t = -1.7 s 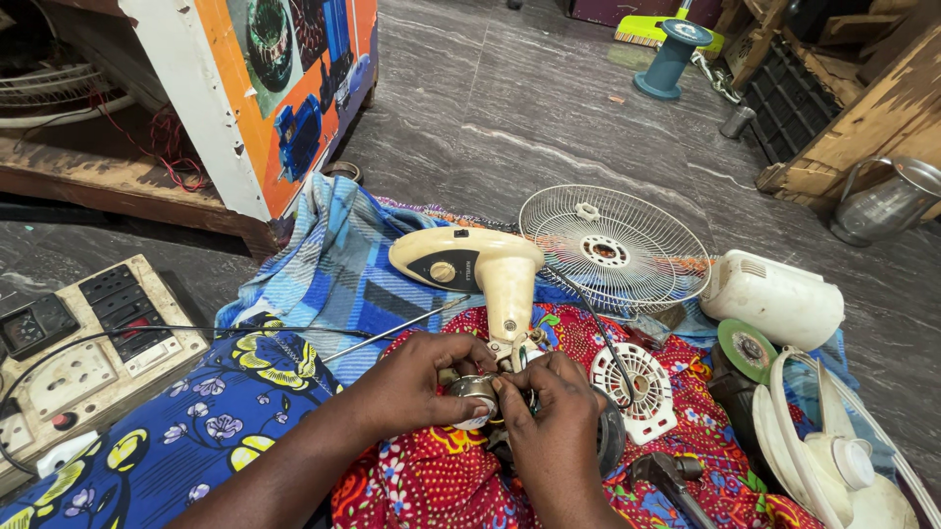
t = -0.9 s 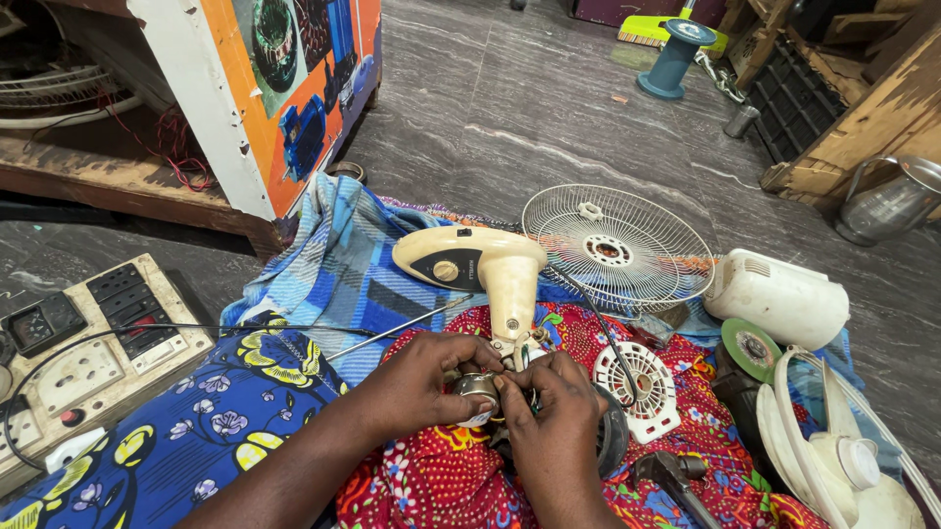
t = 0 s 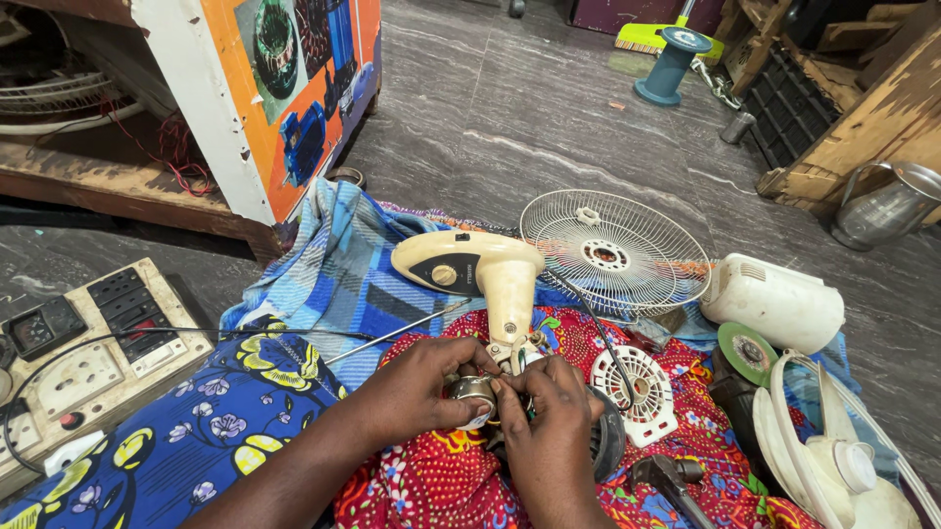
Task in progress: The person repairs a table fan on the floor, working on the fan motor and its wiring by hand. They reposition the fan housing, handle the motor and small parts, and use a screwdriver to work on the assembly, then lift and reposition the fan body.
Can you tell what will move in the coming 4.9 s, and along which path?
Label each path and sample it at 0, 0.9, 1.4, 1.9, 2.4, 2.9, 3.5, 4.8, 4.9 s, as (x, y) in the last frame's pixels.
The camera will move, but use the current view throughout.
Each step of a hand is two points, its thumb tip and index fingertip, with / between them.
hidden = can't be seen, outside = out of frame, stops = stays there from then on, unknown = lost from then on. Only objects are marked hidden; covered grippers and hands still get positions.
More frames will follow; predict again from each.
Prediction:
red-handled screwdriver: hidden hidden hidden hidden (619, 428) (550, 451) (558, 447) (556, 443) (560, 439)
left hand: (482, 412)/(490, 378) (476, 410)/(490, 377) (486, 414)/(493, 377) (475, 412)/(487, 375) (473, 413)/(484, 373) (496, 403)/(496, 369) (506, 393)/(506, 362) (515, 386)/(512, 355) (514, 387)/(513, 356)
right hand: (500, 389)/(510, 389) (503, 387)/(515, 387) (830, 472)/(852, 466) (847, 513)/(866, 504) (600, 453)/(624, 437) (559, 511)/(567, 473) (578, 513)/(582, 484) (564, 495)/(572, 444) (574, 480)/(576, 441)

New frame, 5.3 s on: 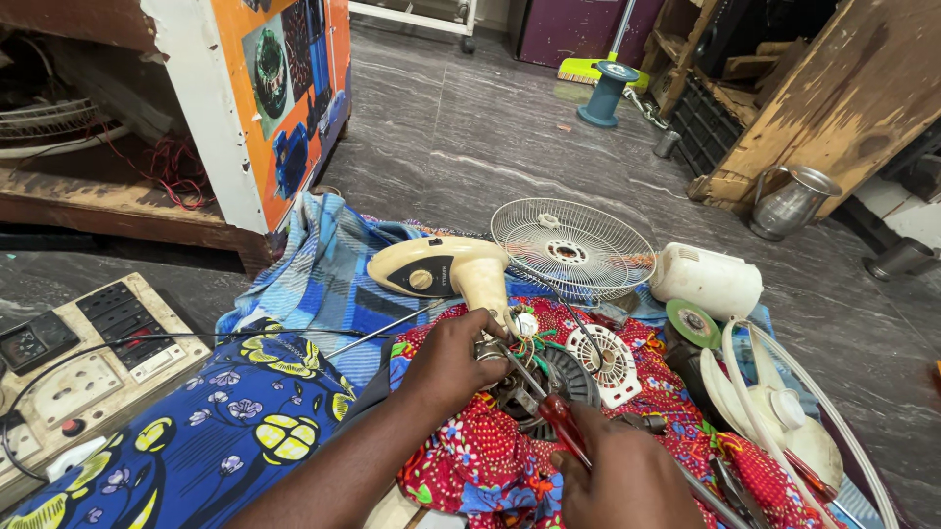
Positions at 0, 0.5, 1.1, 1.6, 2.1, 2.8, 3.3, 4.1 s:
red-handled screwdriver: (553, 410) (560, 409) (555, 409) (557, 408) (554, 398) (527, 389) (528, 386) (539, 380)
left hand: (504, 368)/(499, 342) (507, 370)/(501, 341) (509, 370)/(498, 337) (508, 371)/(497, 338) (499, 359)/(490, 329) (488, 353)/(476, 324) (485, 351)/(474, 327) (490, 356)/(478, 331)
right hand: (558, 464)/(566, 409) (567, 434)/(569, 453) (547, 431)/(573, 447) (547, 427)/(581, 468) (554, 428)/(562, 402) (511, 400)/(541, 429) (512, 391)/(531, 430) (537, 398)/(563, 420)

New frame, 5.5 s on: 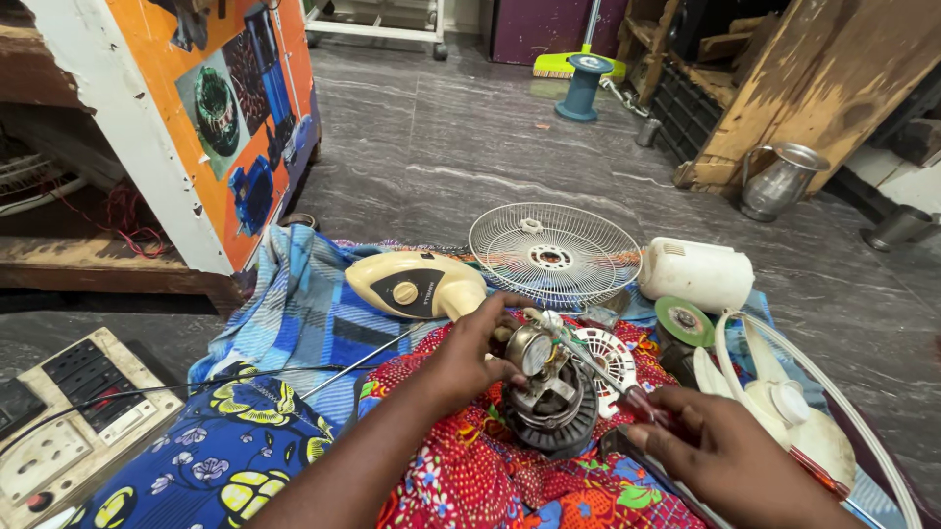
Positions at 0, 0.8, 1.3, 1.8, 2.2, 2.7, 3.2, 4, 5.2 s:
red-handled screwdriver: (632, 398) (629, 406) (622, 433) (623, 425) (622, 424) (623, 422) (625, 429) (630, 427) (616, 430)
left hand: (519, 380)/(531, 305) (525, 372)/(528, 366) (515, 367)/(519, 364) (517, 363)/(525, 360) (517, 361)/(525, 359) (519, 360)/(526, 359) (522, 362)/(528, 362) stops
right hand: (628, 433)/(637, 418) (636, 447)/(647, 413) (637, 475)/(653, 439) (662, 472)/(671, 418) (668, 471)/(668, 434) (665, 464)/(669, 436) (655, 459)/(663, 437) (659, 472)/(662, 432) (614, 448)/(623, 436)

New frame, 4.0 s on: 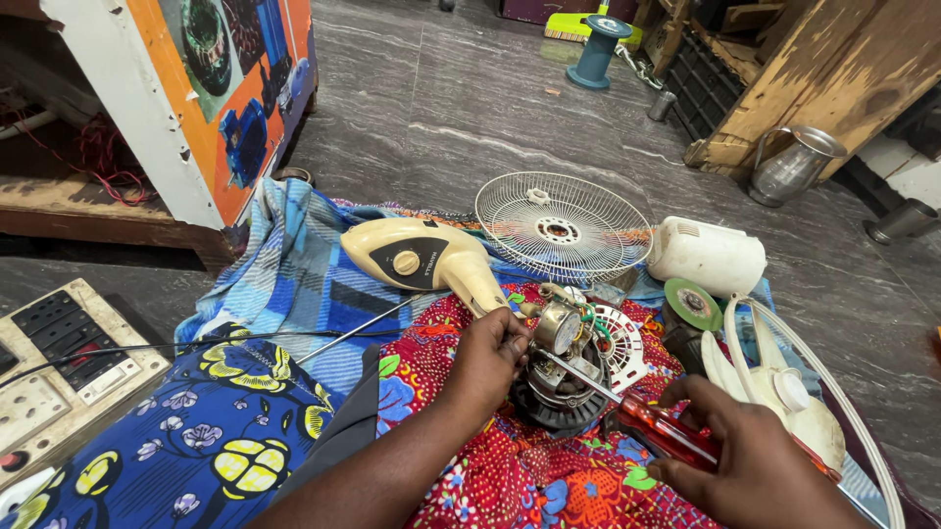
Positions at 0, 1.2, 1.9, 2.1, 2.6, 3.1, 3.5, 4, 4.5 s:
right hand: (657, 454)/(660, 415) (614, 430)/(620, 417) (633, 440)/(620, 391) (625, 439)/(617, 394) (608, 439)/(616, 402) (611, 432)/(618, 407) (611, 420)/(640, 433) (626, 428)/(651, 422) (607, 420)/(652, 444)

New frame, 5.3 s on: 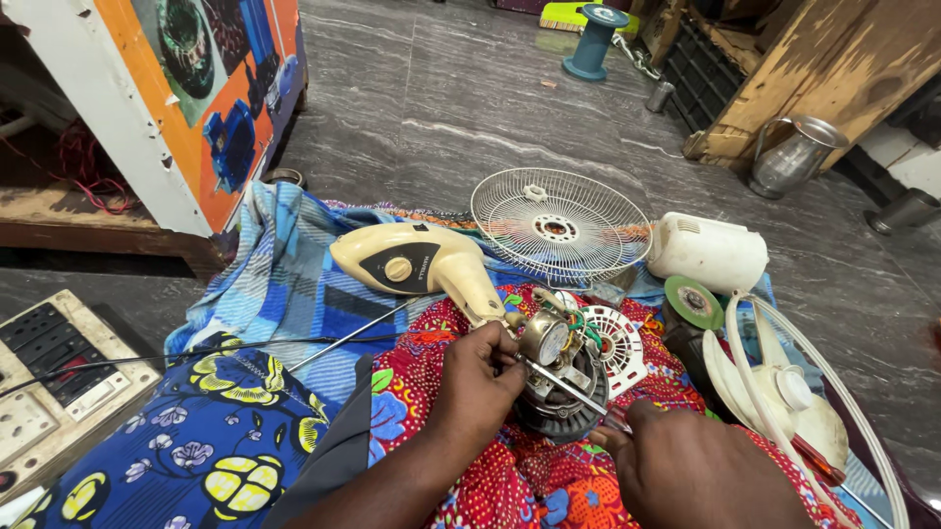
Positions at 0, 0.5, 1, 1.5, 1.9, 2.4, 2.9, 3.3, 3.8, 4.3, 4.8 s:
red-handled screwdriver: (613, 420) (611, 420) (608, 423) (613, 424) (620, 421) (615, 422) (614, 424) (601, 437) (631, 399) (605, 404) (608, 403)
left hand: (522, 368)/(519, 358) (517, 370)/(515, 363) (516, 370)/(515, 366) (527, 369)/(524, 362) (524, 346)/(527, 350) (520, 348)/(524, 355) (520, 348)/(522, 356) (516, 347)/(519, 355) (512, 353)/(504, 324) (513, 381)/(503, 332) (518, 381)/(507, 323)
right hand: (611, 437)/(651, 447) (596, 433)/(660, 473) (595, 436)/(646, 480) (607, 424)/(650, 466) (614, 457)/(636, 441) (600, 438)/(635, 453) (602, 433)/(624, 449) (603, 442)/(607, 450) (629, 429)/(640, 427) (594, 429)/(611, 429) (601, 435)/(605, 426)

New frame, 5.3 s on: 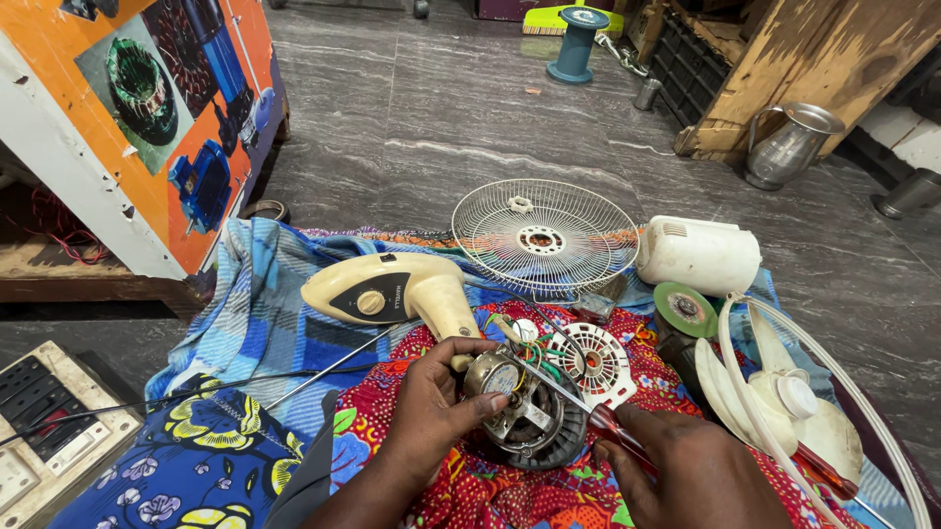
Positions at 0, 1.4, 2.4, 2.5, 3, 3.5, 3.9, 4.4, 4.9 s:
cream table fan body with exposed motor: (450, 323) (451, 323) (448, 320) (446, 320) (446, 319) (455, 318) (470, 323) (503, 325) (478, 346)
red-handled screwdriver: (600, 419) (599, 411) (732, 453) (718, 469) (739, 484) hidden hidden hidden hidden
left hand: (504, 403)/(495, 348) (506, 400)/(498, 349) (463, 358)/(483, 346) (445, 348)/(474, 350) (457, 361)/(463, 357) (495, 352)/(508, 339) (405, 291)/(345, 266) (439, 247)/(394, 211) (465, 219)/(422, 188)
right hand: (607, 451)/(618, 423) (627, 449)/(621, 422) (724, 487)/(747, 481) (723, 491)/(744, 481) (580, 440)/(628, 358) (514, 408)/(534, 342) (586, 436)/(607, 378) (672, 458)/(697, 406) (676, 447)/(694, 406)

